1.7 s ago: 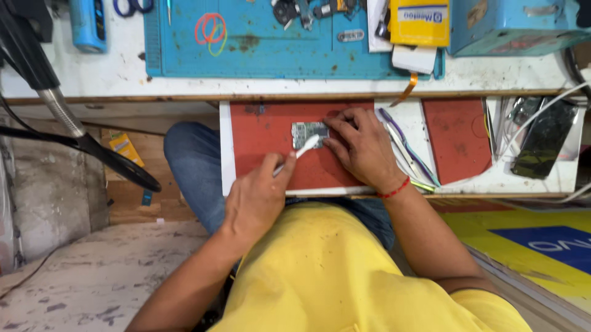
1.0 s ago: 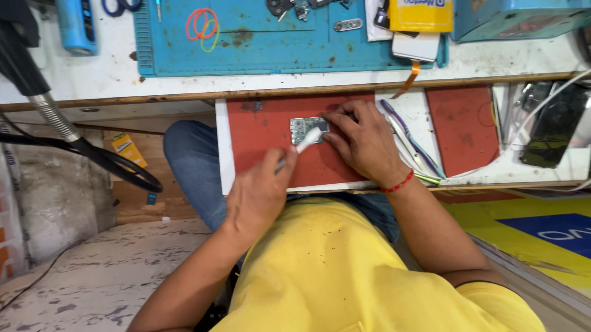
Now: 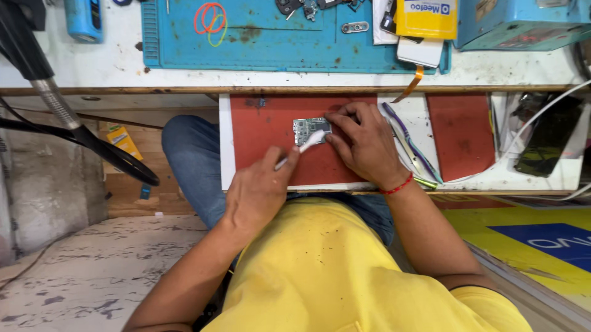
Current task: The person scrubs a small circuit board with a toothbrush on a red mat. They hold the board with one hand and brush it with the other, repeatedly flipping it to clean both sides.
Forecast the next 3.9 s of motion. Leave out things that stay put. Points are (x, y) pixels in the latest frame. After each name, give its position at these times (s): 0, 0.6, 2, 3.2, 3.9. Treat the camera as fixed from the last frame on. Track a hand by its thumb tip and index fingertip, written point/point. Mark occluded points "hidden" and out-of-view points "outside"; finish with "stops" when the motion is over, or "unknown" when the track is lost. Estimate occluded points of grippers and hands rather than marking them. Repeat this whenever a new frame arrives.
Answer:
white toothbrush: (302, 148) (284, 134) (294, 144) (286, 139) (297, 159)
left hand: (278, 170)/(294, 150) (268, 158)/(280, 140) (273, 163)/(288, 145) (276, 161)/(283, 143) (289, 161)/(307, 156)
right hand: (331, 139)/(330, 117) (333, 137)/(330, 116) (330, 140)/(330, 116) (333, 140)/(334, 118) (296, 183)/(293, 159)

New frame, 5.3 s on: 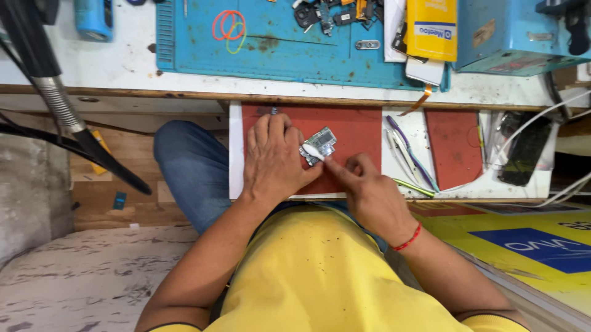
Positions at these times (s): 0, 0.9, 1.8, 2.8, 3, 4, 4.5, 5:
white toothbrush: (322, 159) (327, 156) (325, 172) (334, 141) (338, 134) (320, 153) (334, 143) (313, 145)
left hand: (318, 166)/(295, 142) (318, 160)/(298, 137) (318, 173)/(302, 152) (315, 161)/(297, 141) (314, 160)/(296, 141) (310, 162)/(294, 139) (307, 162)/(295, 138) (309, 161)/(295, 128)
right hand: (350, 179)/(330, 154) (354, 175)/(334, 150) (356, 187)/(334, 162) (354, 171)/(334, 146) (356, 171)/(336, 143) (347, 170)/(327, 147) (355, 176)/(331, 150) (342, 170)/(319, 145)

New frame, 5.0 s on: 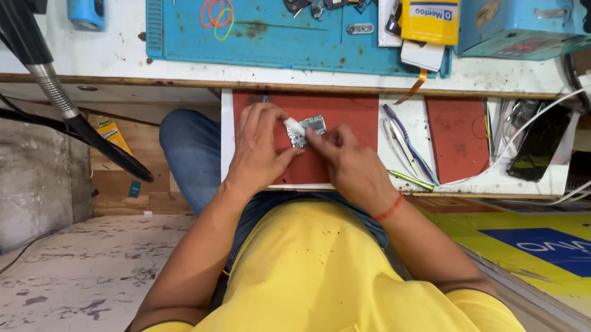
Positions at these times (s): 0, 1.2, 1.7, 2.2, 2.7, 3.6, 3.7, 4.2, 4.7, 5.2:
white toothbrush: (304, 133) (313, 149) (311, 148) (310, 149) (317, 142) (312, 146) (329, 127) (329, 125) (325, 137) (329, 118)
left hand: (300, 149)/(285, 115) (304, 150)/(284, 119) (305, 151)/(286, 120) (305, 149)/(288, 119) (307, 149)/(287, 124) stops
right hand: (334, 159)/(310, 133) (346, 170)/(322, 143) (340, 167)/(320, 144) (339, 162)/(317, 138) (341, 168)/(320, 141) (340, 168)/(319, 139) (345, 161)/(326, 134) (346, 160)/(328, 132) (346, 165)/(329, 140) (345, 147)/(331, 125)

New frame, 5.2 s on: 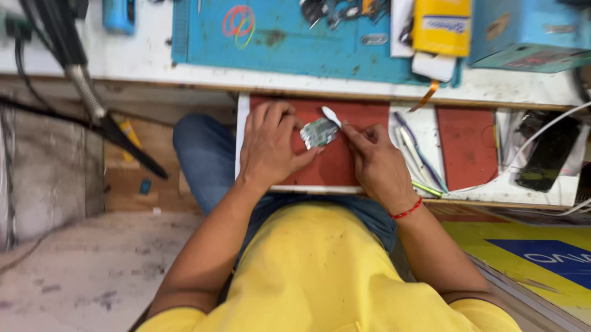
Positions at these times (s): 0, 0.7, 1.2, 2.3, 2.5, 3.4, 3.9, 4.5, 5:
white toothbrush: (340, 124) (333, 136) (326, 152) (336, 143) (326, 149) (330, 138) (320, 149) (329, 141) (306, 137)
right hand: (354, 153)/(342, 131) (351, 162)/(336, 138) (361, 172)/(337, 145) (359, 166)/(343, 138) (353, 171)/(334, 144) (350, 163)/(336, 137) (347, 167)/(328, 142) (353, 167)/(333, 142) (332, 165)/(312, 138)

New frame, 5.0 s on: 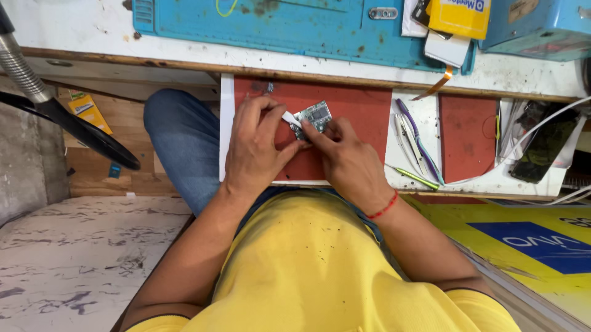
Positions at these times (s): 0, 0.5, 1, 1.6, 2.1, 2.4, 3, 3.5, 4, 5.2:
white toothbrush: (301, 125) (329, 129) (316, 134) (332, 123) (331, 145) (323, 114) (339, 118) (335, 112) (327, 120) (309, 133)
left hand: (303, 147)/(286, 111) (309, 144)/(299, 111) (304, 145)/(287, 117) (308, 145)/(287, 118) (309, 145)/(290, 121) (304, 144)/(289, 120) (304, 142)/(288, 117) (303, 144)/(286, 119) (304, 143)/(285, 119) (302, 145)/(285, 105)
right hand: (330, 157)/(309, 127) (349, 157)/(334, 132) (344, 160)/(325, 132) (349, 160)/(328, 130) (350, 170)/(335, 144) (344, 147)/(331, 120) (359, 157)/(334, 126) (349, 152)/(332, 124) (343, 149)/(331, 124) (340, 156)/(314, 131)

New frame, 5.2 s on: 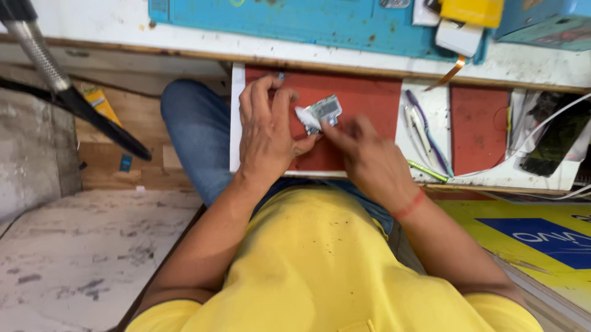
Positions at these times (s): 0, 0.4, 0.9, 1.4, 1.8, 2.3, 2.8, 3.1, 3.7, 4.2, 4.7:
white toothbrush: (319, 126) (343, 117) (329, 125) (323, 130) (337, 116) (325, 130) (325, 130) (329, 130) (328, 130) (325, 135) (328, 136)
left hand: (312, 139)/(295, 97) (313, 135)/(302, 102) (313, 136)/(295, 110) (314, 141)/(292, 112) (316, 136)/(292, 110) (315, 139)/(292, 111) (316, 138)/(299, 108) (317, 140)/(297, 105) (313, 135)/(301, 107) stops
right hand: (349, 149)/(323, 124) (362, 141)/(342, 114) (356, 147)/(336, 120) (356, 152)/(334, 120) (356, 143)/(341, 115) (356, 150)/(334, 121) (355, 149)/(334, 123) (350, 151)/(326, 123) (364, 147)/(340, 119) (358, 152)/(335, 126) (355, 154)/(336, 128)

